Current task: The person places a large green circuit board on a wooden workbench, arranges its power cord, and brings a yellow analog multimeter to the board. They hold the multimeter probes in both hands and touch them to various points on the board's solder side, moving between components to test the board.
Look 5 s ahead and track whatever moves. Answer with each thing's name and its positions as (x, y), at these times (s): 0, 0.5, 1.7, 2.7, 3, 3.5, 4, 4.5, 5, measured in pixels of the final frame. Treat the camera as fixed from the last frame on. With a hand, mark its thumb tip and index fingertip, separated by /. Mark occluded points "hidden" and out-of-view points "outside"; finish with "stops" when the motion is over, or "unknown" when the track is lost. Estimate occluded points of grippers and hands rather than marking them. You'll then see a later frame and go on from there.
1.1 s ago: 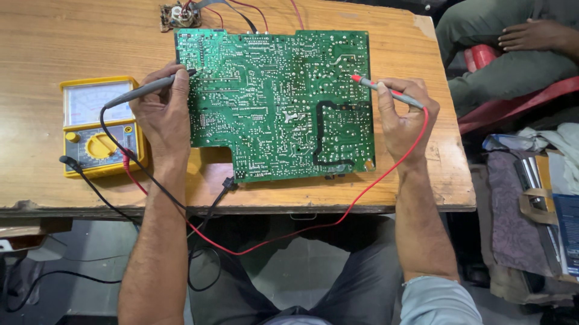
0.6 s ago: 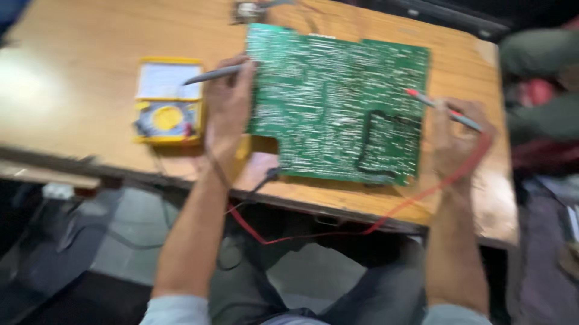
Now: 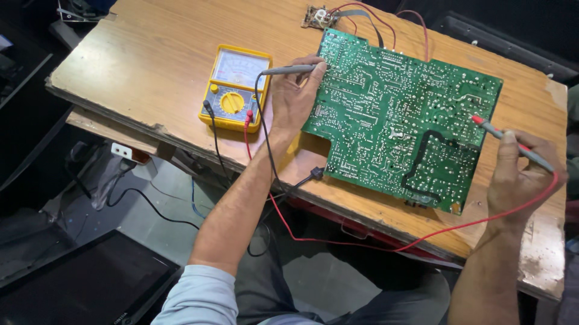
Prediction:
red-tipped multimeter probe: (511, 143) (530, 144) (287, 57) (251, 54) stops
grey multimeter probe with black lead: (293, 69) (293, 68) (273, 47) (254, 50) (254, 50) (254, 50) hidden hidden hidden
black power cord with plug: (149, 204) (149, 204) (149, 204) (149, 204) (159, 262) (165, 108) (235, 51) (209, 84) (190, 103)
left hand: (323, 66)/(321, 61) (321, 66)/(319, 60) (228, 68)/(216, 56) (136, 153)/(127, 130) (136, 158)/(134, 129) (134, 135)/(114, 98) outside (132, 85)/(132, 79) outside
right hand: (509, 134)/(511, 134) (532, 137)/(527, 141) (275, 54)/(276, 49) (198, 135)/(192, 127) (174, 154)/(156, 131) (179, 139)/(177, 131) (249, 61)/(244, 56) (230, 94)/(235, 88) (169, 110)/(179, 87)

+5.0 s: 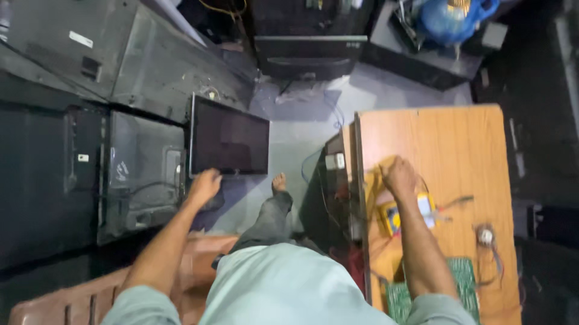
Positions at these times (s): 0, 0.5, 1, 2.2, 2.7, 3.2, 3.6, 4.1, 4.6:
black power cord with plug: (387, 173) (389, 167) hidden hidden hidden hidden hidden (414, 194) (414, 194)
yellow soldering iron with metal stand: hidden hidden hidden outside outside outside outside (365, 43) (410, 150)
left hand: (223, 172)/(221, 168) (226, 155)/(223, 153) (236, 39)/(234, 37) outside outside outside outside outside (386, 104)/(381, 102)
right hand: (376, 163)/(394, 159) (384, 157)/(399, 158) (339, 38)/(345, 33) outside unknown

